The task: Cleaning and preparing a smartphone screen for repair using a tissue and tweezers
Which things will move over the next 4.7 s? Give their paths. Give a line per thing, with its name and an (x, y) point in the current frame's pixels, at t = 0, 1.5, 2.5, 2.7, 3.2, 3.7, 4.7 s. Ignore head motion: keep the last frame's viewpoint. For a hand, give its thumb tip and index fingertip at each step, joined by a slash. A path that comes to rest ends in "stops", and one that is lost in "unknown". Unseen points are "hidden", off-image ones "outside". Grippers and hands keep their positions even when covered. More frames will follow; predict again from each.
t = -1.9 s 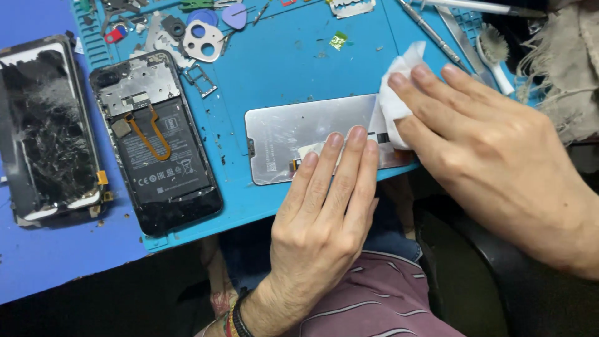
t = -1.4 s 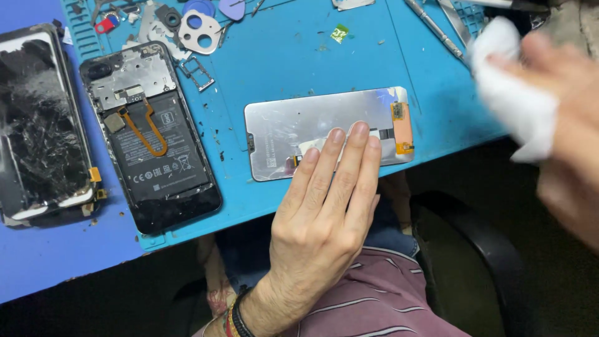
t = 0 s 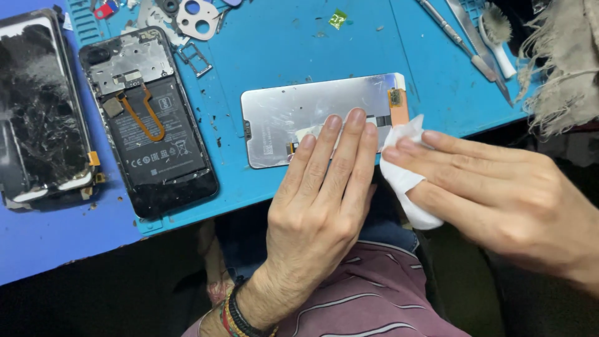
white tissue: (406, 173) (339, 184) (401, 249) (384, 249) (346, 219) (343, 225) (327, 259)
left hand: (360, 168)/(369, 126) (307, 174)/(310, 141) (366, 224)/(373, 202) (381, 243)/(396, 229) (335, 233)/(346, 212) (327, 229)/(343, 217) (346, 252)/(315, 255)
right hand: (424, 209)/(413, 185) (354, 201)/(349, 183) (406, 260)/(380, 240) (419, 253)/(376, 247) (403, 133)/(394, 75) (398, 139)/(416, 93) (536, 5)/outside

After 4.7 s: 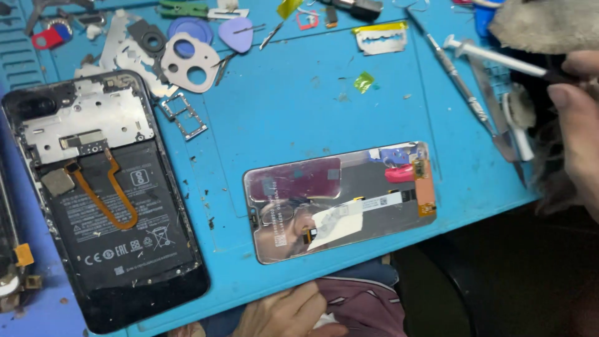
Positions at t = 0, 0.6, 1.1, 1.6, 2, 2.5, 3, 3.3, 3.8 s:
white tissue: (326, 321) hidden hidden (368, 320) hidden hidden hidden hidden hidden
black curved tweezers: hidden hidden outside (550, 128) (491, 160) (487, 180) (487, 177) (486, 176) (487, 169)
left hand: (346, 313)/(312, 316) (368, 331)/(325, 331) (366, 335)/(332, 334) (412, 322)/(423, 307) (411, 250)/(404, 207) (397, 231)/(399, 205) (371, 226)/(400, 208) (380, 226)/(399, 213) (385, 221)/(397, 214)
right hand: (564, 80)/(581, 44) (557, 100)/(569, 92) outside (573, 127)/(539, 120) (481, 158)/(502, 152) (509, 176)/(462, 174) (482, 169)/(455, 161) (475, 165)/(452, 165) (490, 160)/(470, 162)

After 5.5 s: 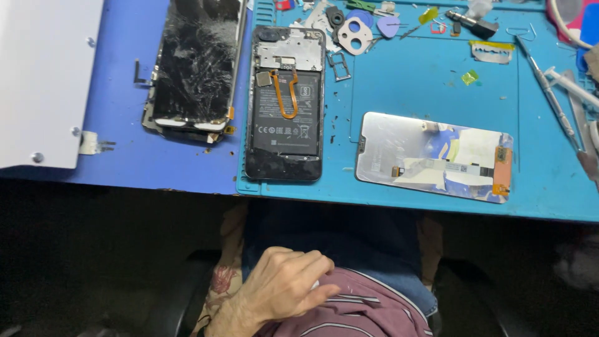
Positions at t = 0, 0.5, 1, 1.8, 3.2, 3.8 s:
phone screen panel with silver back: (434, 157) (434, 157) (434, 157) (434, 157) (434, 157) (448, 167)
white tissue: (315, 284) (296, 238) (355, 109) outside stops
left hand: (340, 286)/(323, 272) (282, 257)/(285, 238) (388, 109)/(379, 94) outside outside (462, 217)/(491, 163)

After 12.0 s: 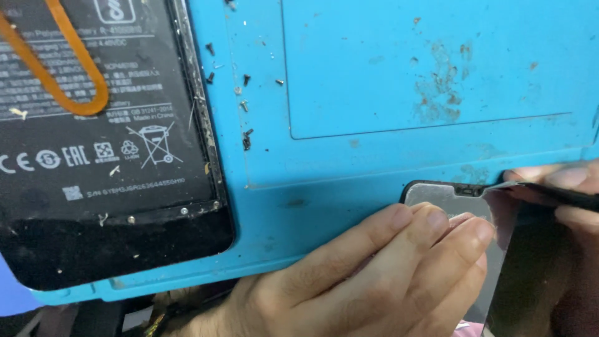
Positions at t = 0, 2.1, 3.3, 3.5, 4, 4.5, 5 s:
phone screen panel with silver back: (449, 281) (452, 315) outside outside outside outside outside
black curved tweezers: hidden (582, 178) outside outside outside outside outside
left hand: (468, 243)/(491, 234) (472, 265)/(490, 276) (499, 330)/(512, 330) (492, 327)/(504, 335) unknown

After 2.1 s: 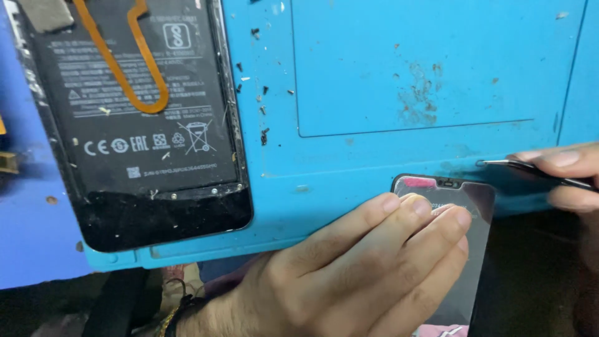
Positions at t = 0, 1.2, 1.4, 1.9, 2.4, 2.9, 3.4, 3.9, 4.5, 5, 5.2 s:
phone screen panel with silver back: (432, 276) (441, 318) (440, 314) (450, 321) (469, 303) (454, 319) (418, 311) (449, 321) outside outside (513, 294)
black curved tweezers: (557, 179) outside outside outside outside outside outside outside outside outside (598, 239)
left hand: (447, 234)/(462, 243) (465, 276)/(475, 277) (460, 275)/(469, 281) (510, 261)/(462, 229) (366, 249)/(462, 167) (410, 218)/(451, 166) (383, 193)/(453, 158) (431, 191)/(449, 168) (480, 143)/(444, 210) (522, 199)/(467, 192) (528, 202)/(483, 191)
right hand: (567, 194)/(551, 167) outside outside outside outside outside outside outside outside (515, 216)/(568, 190) (498, 261)/(502, 238)

